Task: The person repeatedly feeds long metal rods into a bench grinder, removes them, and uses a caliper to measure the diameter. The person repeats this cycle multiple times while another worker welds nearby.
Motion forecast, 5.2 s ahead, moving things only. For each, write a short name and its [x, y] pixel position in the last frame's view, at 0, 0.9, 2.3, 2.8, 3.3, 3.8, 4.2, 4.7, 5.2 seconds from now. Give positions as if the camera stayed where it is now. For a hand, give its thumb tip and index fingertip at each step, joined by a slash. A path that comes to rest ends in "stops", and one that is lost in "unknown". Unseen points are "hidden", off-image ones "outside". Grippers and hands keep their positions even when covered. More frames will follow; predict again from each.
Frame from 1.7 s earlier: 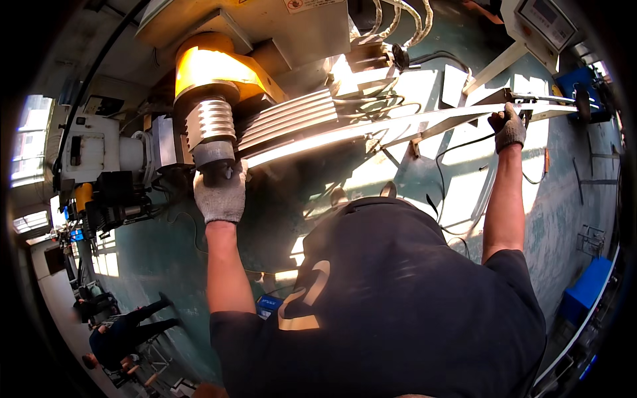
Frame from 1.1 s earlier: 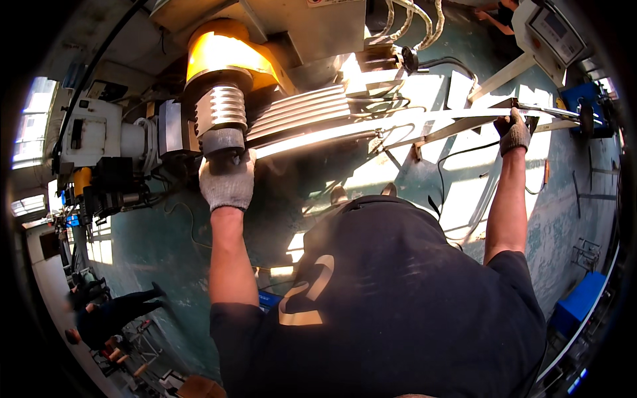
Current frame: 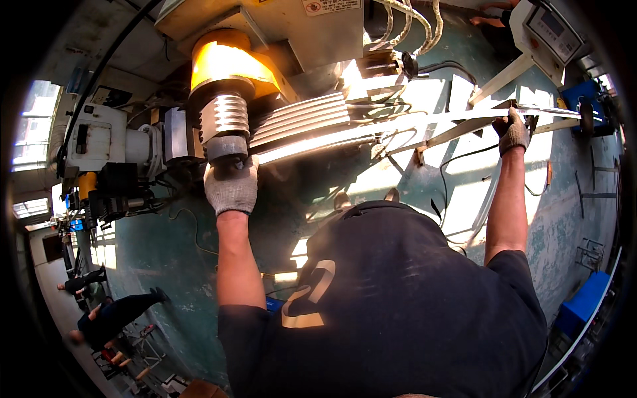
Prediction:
tape measure: [378, 127] [309, 122] hidden hidden hidden hidden hidden hidden hidden
left hand: [255, 155]/[233, 154] [324, 118]/[307, 111] [408, 188]/[407, 181] [463, 199]/[462, 195] [497, 197]/[494, 195] [511, 194]/[509, 190] [556, 176]/[558, 170] [555, 184]/[553, 179] [548, 172]/[544, 170]
right hand: [510, 107]/[508, 113] [413, 100]/[399, 113] [443, 229]/[436, 233] [475, 228]/[467, 231] [466, 247]/[460, 249] [486, 242]/[480, 246] [515, 220]/[511, 224] [527, 231]/[522, 234] [532, 224]/[528, 227]

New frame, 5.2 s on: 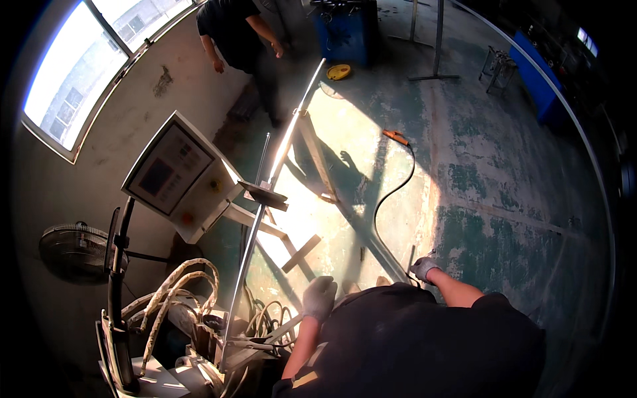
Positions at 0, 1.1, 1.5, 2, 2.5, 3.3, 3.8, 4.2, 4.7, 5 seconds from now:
left hand: [333, 284]/[331, 280] [257, 222]/[245, 220] [266, 189]/[246, 194] [262, 188]/[245, 190] [263, 185]/[247, 189] [257, 190]/[248, 190] [259, 197]/[246, 192] [265, 197]/[247, 191] stops
right hand: [411, 269]/[415, 269] [280, 182]/[277, 174] [266, 187]/[264, 181] [258, 193]/[262, 183] [255, 195]/[262, 185] [254, 199]/[264, 193] [254, 198]/[261, 193] stops

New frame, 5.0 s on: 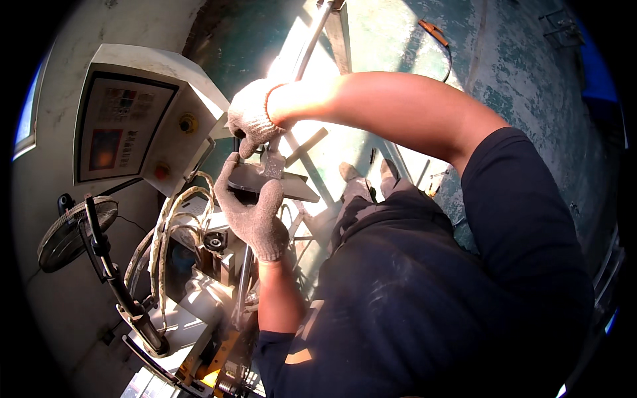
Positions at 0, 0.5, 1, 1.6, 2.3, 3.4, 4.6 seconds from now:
left hand: [272, 179]/[239, 157] [272, 183]/[237, 160] [277, 185]/[239, 161] [271, 179]/[236, 159] [276, 173]/[242, 154] [347, 272]/[341, 266] [246, 376]/[234, 378]
right hand: [251, 154]/[257, 137] [252, 155]/[258, 138] [249, 150]/[255, 136] [255, 144]/[259, 135] [279, 113]/[272, 103] [313, 284]/[302, 277] [233, 369]/[224, 366]

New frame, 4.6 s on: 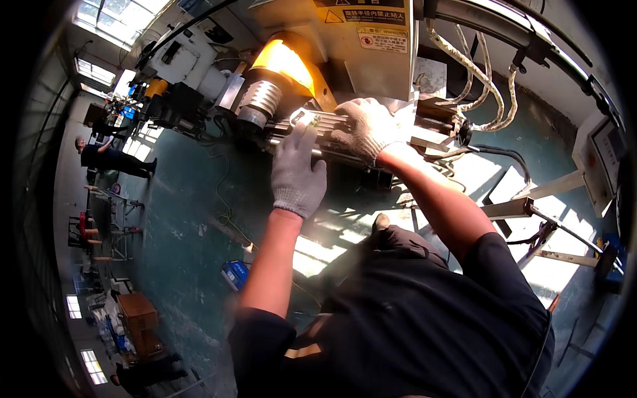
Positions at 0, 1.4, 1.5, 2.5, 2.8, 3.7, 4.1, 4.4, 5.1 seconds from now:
tape measure: [302, 119] [372, 200] [375, 202] [395, 180] [410, 179] [403, 181] stops
left hand: [318, 163]/[313, 130] [258, 161]/[266, 155] [263, 170]/[270, 164] [257, 145]/[262, 139] [259, 141]/[262, 133] [271, 143]/[270, 136] [278, 141]/[272, 139] stops
right hand: [337, 133]/[341, 113] [543, 268]/[541, 265] [541, 257]/[540, 252] [510, 213]/[503, 211] [540, 224]/[532, 224] [562, 242]/[555, 240] stops

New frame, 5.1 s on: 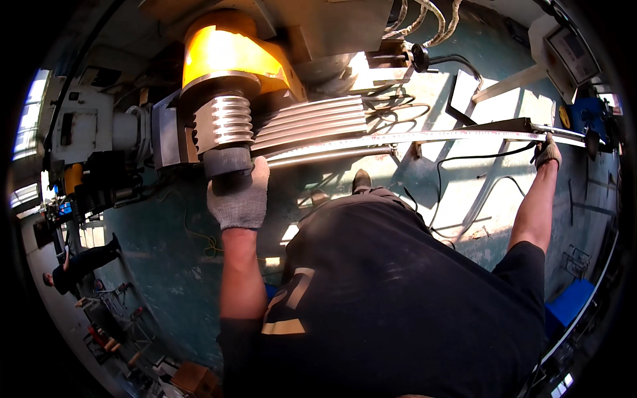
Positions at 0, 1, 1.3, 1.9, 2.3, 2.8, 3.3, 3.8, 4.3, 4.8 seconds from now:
tape measure: [400, 137] [396, 127] [402, 127] [403, 126] [279, 181] [300, 123] [297, 120] [294, 121] [289, 121] [287, 122]
left hand: [253, 160]/[249, 161] [258, 160]/[246, 158] [261, 157]/[252, 155] [254, 163]/[249, 159] [290, 180]/[275, 162] [308, 120]/[292, 100] [304, 118]/[300, 96] [299, 127]/[286, 100] [292, 124]/[274, 100] [287, 122]/[271, 102]
right hand: [549, 132]/[544, 133] [549, 132]/[542, 125] [556, 137]/[551, 129] [551, 134]/[546, 126] [446, 137]/[443, 127] [371, 153]/[367, 161] [368, 167]/[365, 174] [369, 170]/[366, 175] [409, 197]/[410, 200] [404, 226]/[402, 233]

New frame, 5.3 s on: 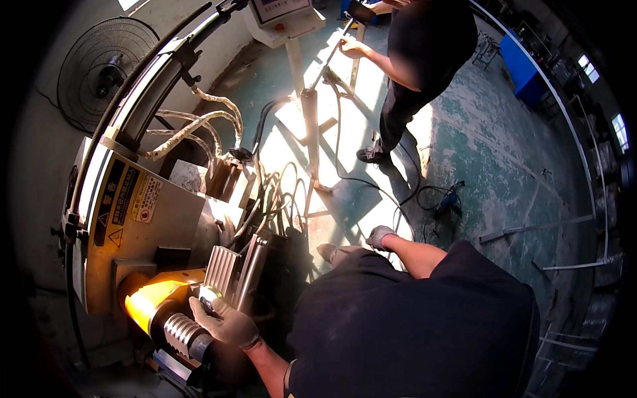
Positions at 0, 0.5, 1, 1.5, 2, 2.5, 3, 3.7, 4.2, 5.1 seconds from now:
left hand: [210, 302]/[192, 300] [215, 304]/[196, 305] [217, 311]/[198, 311] [242, 333]/[230, 329] [263, 298]/[255, 288] [228, 242]/[212, 237] [225, 239]/[212, 240] [228, 232]/[215, 234] stops
right hand: [367, 242]/[373, 243] [369, 245]/[374, 245] [368, 242]/[373, 242] [382, 253]/[387, 254] [378, 249]/[383, 248] [389, 241]/[393, 241] [396, 235]/[400, 237] [387, 243]/[391, 244] [388, 249]/[392, 249] [387, 251]/[391, 251]

